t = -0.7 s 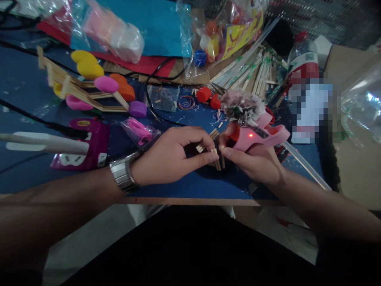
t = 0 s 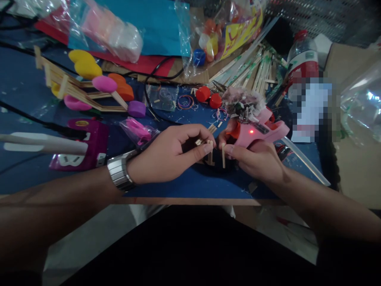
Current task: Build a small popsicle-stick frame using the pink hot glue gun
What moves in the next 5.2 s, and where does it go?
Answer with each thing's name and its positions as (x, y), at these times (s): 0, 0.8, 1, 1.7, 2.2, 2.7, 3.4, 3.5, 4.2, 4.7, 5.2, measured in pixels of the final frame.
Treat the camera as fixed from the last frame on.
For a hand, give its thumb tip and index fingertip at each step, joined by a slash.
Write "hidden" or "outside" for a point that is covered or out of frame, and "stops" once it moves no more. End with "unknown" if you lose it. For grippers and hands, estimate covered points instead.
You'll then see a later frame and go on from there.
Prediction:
pink hot glue gun: (252, 126) (249, 126) (251, 125) (254, 127) (251, 129) (255, 127) (250, 129) stops
small popsicle-stick frame: (206, 141) (204, 143) (204, 146) (206, 152) (206, 149) stops
short wooden stick: (224, 156) (219, 156) (218, 155) (219, 157) (215, 156) (216, 152) (216, 156) (217, 156) (215, 156) (215, 150) (215, 155)
left hand: (217, 146)/(214, 150) (214, 148)/(211, 147) (215, 155)/(209, 153) (227, 164)/(209, 160) (215, 159)/(208, 160) (216, 157)/(210, 160) (214, 160)/(211, 161) (215, 160)/(212, 161) (215, 161)/(210, 164) (213, 155)/(211, 160) (212, 158)/(210, 163)
right hand: (220, 148)/(224, 135) (217, 145)/(221, 139) (217, 148)/(224, 137) (213, 154)/(220, 145) (210, 161)/(221, 145) (212, 157)/(226, 140) (212, 165)/(223, 138) (211, 165)/(223, 139) (211, 163)/(222, 143) (212, 160)/(224, 133) (210, 160)/(223, 137)

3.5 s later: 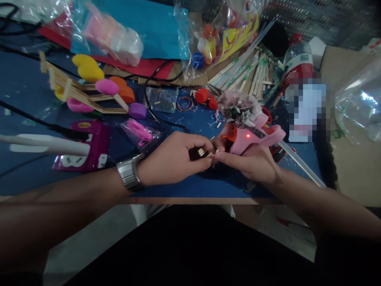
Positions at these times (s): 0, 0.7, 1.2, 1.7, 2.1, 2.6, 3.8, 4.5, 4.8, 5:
small popsicle-stick frame: (206, 149) (205, 150) (203, 146) (205, 148) (205, 149) (204, 145) (202, 142) stops
left hand: (214, 159)/(211, 161) (214, 160)/(210, 163) (213, 155)/(210, 159) (212, 157)/(209, 163) (215, 157)/(210, 163) (213, 153)/(211, 157) (219, 152)/(214, 153) (216, 150)/(212, 153) stops
right hand: (211, 164)/(222, 138) (210, 161)/(221, 142) (211, 159)/(223, 133) (209, 159)/(222, 136) (208, 158)/(220, 141) (210, 160)/(219, 135) (213, 155)/(218, 152) (213, 153)/(218, 155) (212, 156)/(220, 155) (212, 156)/(221, 156)

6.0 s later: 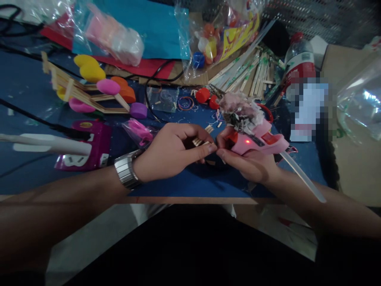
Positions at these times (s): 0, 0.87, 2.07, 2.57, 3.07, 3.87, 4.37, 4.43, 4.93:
pink hot glue gun: (249, 133) (258, 130) (271, 125) (272, 124) (273, 123) (275, 123) stops
small popsicle-stick frame: (201, 139) (197, 133) (190, 122) (188, 121) (186, 119) (182, 113) (178, 109) (177, 108) (173, 104)
short wooden stick: (218, 149) (217, 146) (217, 134) (216, 133) (214, 130) (211, 124) (207, 120) (207, 119) (204, 115)
left hand: (218, 149)/(213, 150) (216, 144)/(206, 146) (212, 133)/(204, 133) (212, 129)/(204, 128) (213, 126)/(201, 127) (202, 117)/(197, 120) (200, 108)/(193, 113) (198, 106)/(193, 114) (198, 102)/(188, 108)
right hand: (215, 150)/(222, 150) (219, 148)/(227, 146) (228, 141)/(234, 132) (229, 141)/(238, 125) (231, 140)/(233, 130) (234, 140)/(239, 123) (234, 140)/(236, 124) (235, 141)/(238, 123) (236, 141)/(242, 123)

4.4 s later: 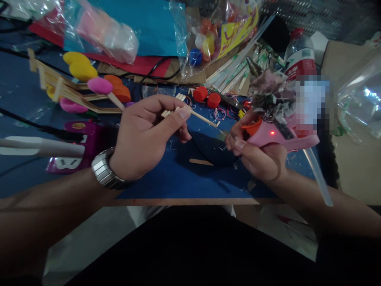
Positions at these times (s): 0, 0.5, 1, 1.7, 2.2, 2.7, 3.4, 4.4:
pink hot glue gun: (274, 123) (276, 123) (276, 122) (278, 124) (272, 123) (251, 131) (257, 127) (250, 129)
small popsicle-stick frame: (173, 108) (168, 104) (165, 102) (158, 98) (181, 116) (194, 131) (195, 128) (199, 124)
short wooden stick: (204, 119) (200, 115) (198, 113) (191, 103) (211, 129) (216, 144) (220, 132) (218, 135)
left hand: (194, 106)/(189, 113) (194, 101)/(185, 108) (188, 96)/(180, 104) (184, 89)/(174, 99) (215, 123)/(200, 124) (221, 144)/(209, 142) (202, 131)/(210, 126) (208, 143)/(217, 127)
right hand: (233, 141)/(236, 123) (235, 141)/(240, 123) (236, 142)/(238, 124) (236, 141)/(239, 125) (234, 133)/(234, 125) (213, 156)/(220, 144) (224, 136)/(221, 135) (216, 141)/(219, 136)

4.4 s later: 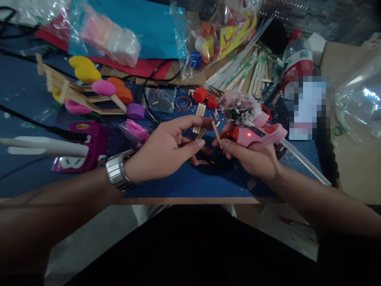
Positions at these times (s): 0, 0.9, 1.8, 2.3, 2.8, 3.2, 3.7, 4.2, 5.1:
pink hot glue gun: (248, 128) (254, 123) (253, 119) (254, 118) (252, 126) (252, 125) (252, 128) (251, 130) (260, 129)
small popsicle-stick frame: (199, 124) (200, 129) (199, 126) (205, 133) (212, 141) (214, 142) (214, 144) (214, 144) (200, 120)
short wooden stick: (217, 134) (220, 127) (220, 129) (216, 147) (208, 141) (208, 140) (209, 140) (207, 141) (209, 137)
left hand: (208, 142)/(217, 126) (197, 155)/(218, 121) (203, 145)/(210, 102) (205, 152)/(215, 115) (210, 159)/(221, 122) (212, 162)/(224, 124) (215, 163)/(225, 126) (210, 157)/(217, 128) (208, 145)/(206, 97)
right hand: (215, 140)/(219, 135) (217, 139)/(224, 130) (218, 138)/(227, 123) (224, 127)/(226, 125) (211, 142)/(226, 137) (208, 146)/(224, 137) (207, 149)/(225, 139) (206, 149)/(225, 138) (236, 133)/(232, 143)

